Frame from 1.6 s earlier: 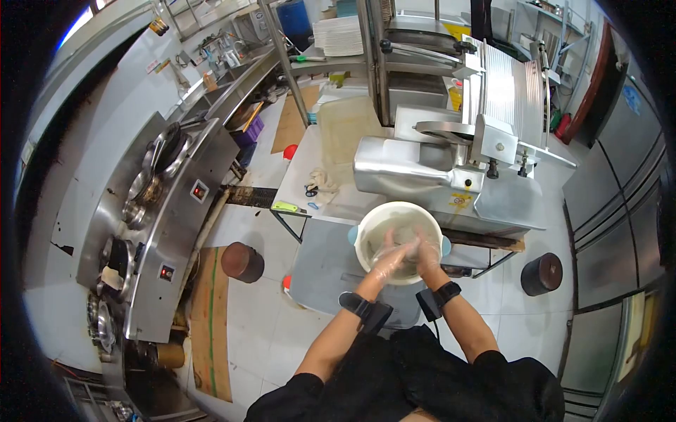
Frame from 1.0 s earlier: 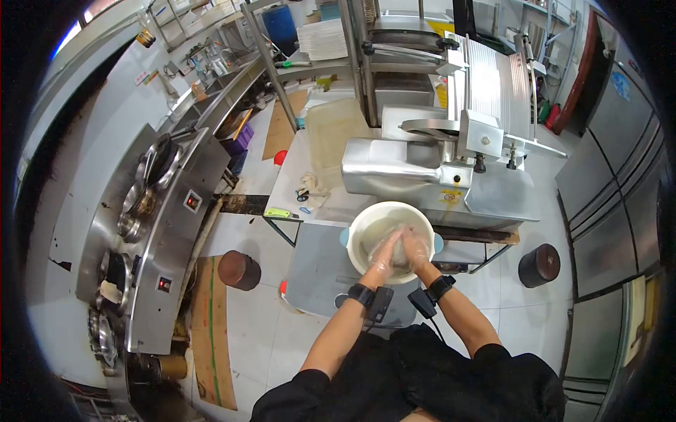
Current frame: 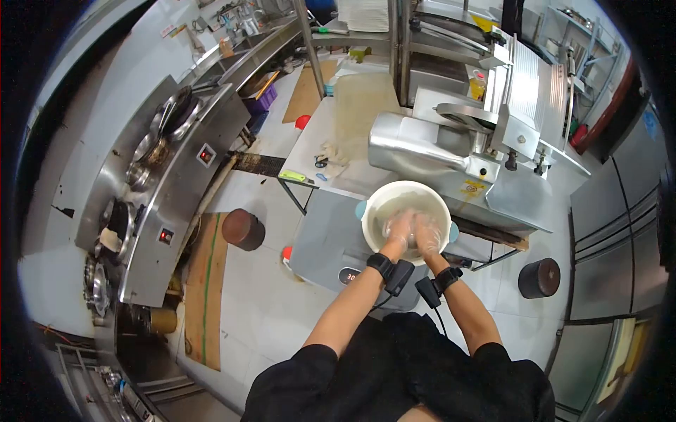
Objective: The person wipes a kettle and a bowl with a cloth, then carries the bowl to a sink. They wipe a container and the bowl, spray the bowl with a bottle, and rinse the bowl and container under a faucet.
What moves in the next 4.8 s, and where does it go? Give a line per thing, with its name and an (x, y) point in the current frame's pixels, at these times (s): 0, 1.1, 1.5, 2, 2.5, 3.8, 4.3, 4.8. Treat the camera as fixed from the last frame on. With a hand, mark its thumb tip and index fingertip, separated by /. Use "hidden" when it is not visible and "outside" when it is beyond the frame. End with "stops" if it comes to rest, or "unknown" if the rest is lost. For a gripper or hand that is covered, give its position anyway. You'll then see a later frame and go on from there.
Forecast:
white plastic bowl with duck face: (407, 222) (407, 222) (407, 222) (407, 222) (405, 223) (286, 270) (197, 294) (178, 267)
beige cloth: (410, 227) (404, 219) (408, 227) (407, 231) (410, 231) (265, 279) (177, 309) (161, 266)
left hand: (414, 212)/(410, 210) (413, 203)/(402, 203) (403, 211)/(400, 219) (404, 213)/(406, 217) (395, 222)/(398, 222) (254, 285)/(251, 272) (157, 313)/(172, 306) (156, 272)/(160, 268)
right hand: (412, 222)/(417, 217) (418, 209)/(415, 210) (415, 212)/(412, 217) (416, 209)/(416, 212) (441, 224)/(447, 220) (319, 273)/(319, 273) (213, 292)/(216, 293) (188, 261)/(190, 263)

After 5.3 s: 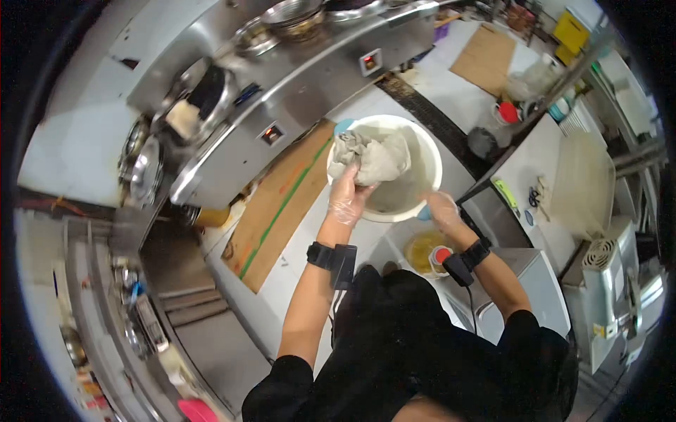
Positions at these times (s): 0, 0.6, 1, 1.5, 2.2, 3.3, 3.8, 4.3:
white plastic bowl with duck face: (387, 169) (450, 79) (479, 57) (497, 32) outside outside outside outside
beige cloth: (372, 157) (437, 58) (462, 30) (495, 19) outside outside outside outside
left hand: (356, 158)/(360, 152) (429, 57)/(431, 58) (453, 24)/(457, 28) (491, 15)/(492, 19) outside outside outside outside
right hand: (421, 190)/(416, 196) (470, 103)/(464, 107) (492, 75)/(489, 79) (511, 45)/(508, 49) (500, 5)/(498, 8) outside outside outside

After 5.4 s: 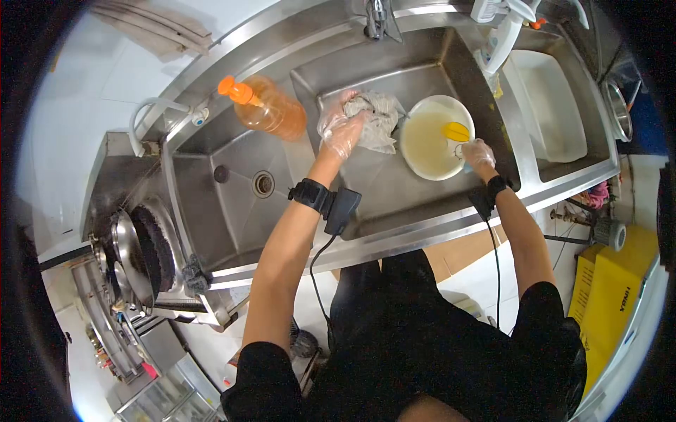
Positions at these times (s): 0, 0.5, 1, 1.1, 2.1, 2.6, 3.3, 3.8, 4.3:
white plastic bowl with duck face: (437, 137) (434, 122) (435, 115) (430, 118) (457, 87) (586, 125) (568, 99) (542, 102) (572, 84)
beige cloth: (374, 121) (368, 132) (365, 135) (364, 135) (360, 166) (441, 149) (538, 114) (538, 121) (536, 127)
gray scouring cloth: (390, 105) hidden hidden hidden (381, 153) (451, 127) (545, 101) (539, 100) (537, 106)
left hand: (368, 112)/(357, 96) (359, 125)/(349, 112) (356, 130)/(344, 118) (355, 132)/(344, 119) (351, 159)/(341, 145) (431, 144)/(421, 127) (532, 121)/(528, 103) (535, 126)/(530, 110) (533, 131)/(526, 117)
right hand: (464, 148)/(469, 148) (458, 127)/(464, 129) (457, 125)/(463, 129) (452, 121)/(457, 126) (501, 124)/(515, 98) (601, 155)/(599, 163) (581, 112)/(588, 107) (559, 123)/(558, 120) (580, 130)/(584, 116)

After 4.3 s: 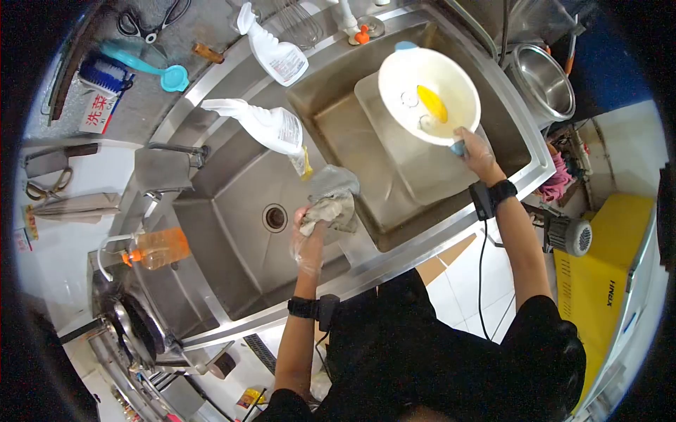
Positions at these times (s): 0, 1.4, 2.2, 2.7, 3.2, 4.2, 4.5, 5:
white plastic bowl with duck face: (429, 96) (464, 59) (438, 167) (401, 183) (383, 186) (251, 249) (251, 261) (246, 259)
beige cloth: (332, 212) (325, 233) (288, 276) (348, 272) (353, 266) (320, 311) stops
gray scouring cloth: (334, 181) (330, 197) (299, 232) (362, 253) (355, 253) (338, 251) stops
white spray bottle: (267, 126) (267, 126) (267, 126) (267, 126) (267, 126) (267, 126) (267, 126) (264, 176)
left hand: (324, 221)/(313, 208) (317, 240)/(307, 229) (279, 267)/(272, 243) (343, 278)/(336, 256) (347, 263)/(323, 244) (262, 293)/(270, 284) (268, 314)/(267, 302) (235, 292)/(248, 286)
right hand: (457, 154)/(456, 134) (520, 106)/(538, 72) (460, 212)/(452, 211) (418, 232)/(416, 227) (406, 249)/(407, 232) (293, 159)/(303, 120) (226, 134)/(239, 89) (246, 207)/(231, 186)

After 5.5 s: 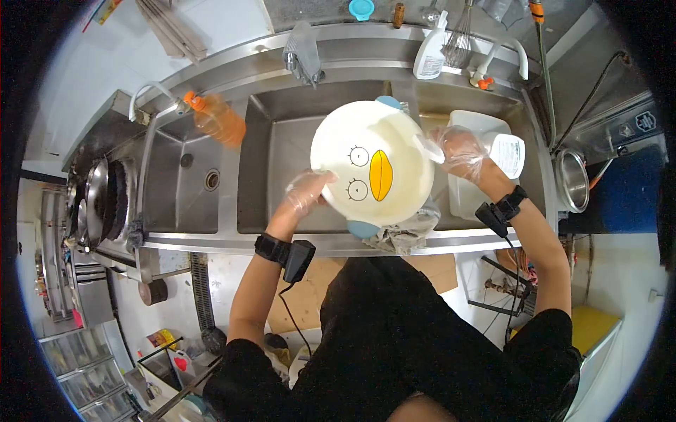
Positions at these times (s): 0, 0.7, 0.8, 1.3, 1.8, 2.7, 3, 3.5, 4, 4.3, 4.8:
white plastic bowl with duck face: (372, 165) (381, 174) (381, 174) (387, 177) (388, 162) (366, 119) (369, 122) (321, 146) (319, 166) (331, 164) (428, 129)
white spray bottle: (486, 152) (490, 152) (490, 150) (475, 145) (452, 164) (457, 168) (451, 170) (443, 120) (416, 84) stops
left hand: (335, 173)/(336, 182) (342, 181)/(344, 188) (343, 180)/(344, 188) (345, 185)/(348, 190) (355, 187)/(357, 184) (332, 166)/(306, 142) (335, 169)/(309, 144) (308, 188)/(306, 186) (309, 211)/(301, 204) (313, 204)/(310, 202) (398, 173)/(392, 171)
right hand: (436, 149)/(435, 142) (426, 151)/(433, 138) (425, 151)/(435, 138) (405, 151)/(413, 136) (387, 173)/(393, 149) (426, 145)/(435, 135) (418, 145)/(431, 140) (437, 92)/(446, 99) (413, 68)/(427, 67) (422, 86)/(440, 73) (444, 182)/(434, 182)

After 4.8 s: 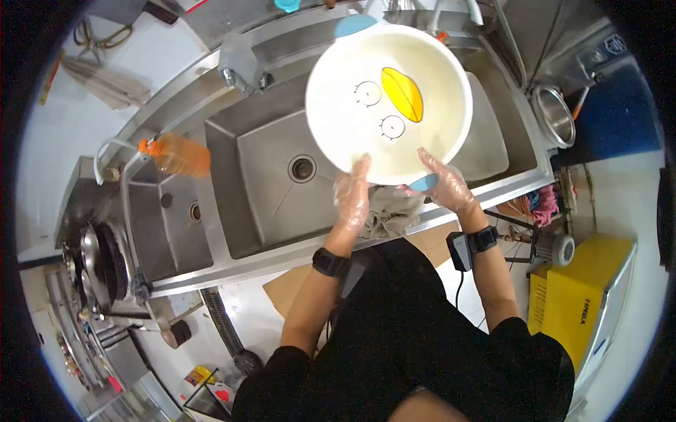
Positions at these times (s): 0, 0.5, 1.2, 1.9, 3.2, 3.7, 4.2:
white plastic bowl with duck face: (389, 104) (504, 142) (501, 138) (488, 119) (488, 116) stops
gray scouring cloth: (392, 194) (408, 194) (490, 132) (479, 136) (473, 135) (473, 149) (520, 171)
left hand: (369, 160)/(364, 158) (403, 183)/(395, 171) (474, 123)/(466, 113) (457, 139)/(464, 124) (459, 148)/(461, 130) (450, 147)/(465, 136) (500, 185)/(512, 145)
right hand: (420, 157)/(411, 158) (500, 188)/(491, 183) (506, 187)/(497, 185) (511, 173)/(502, 168) (512, 167)/(504, 167) (530, 162)/(516, 160) (513, 157)/(498, 155)

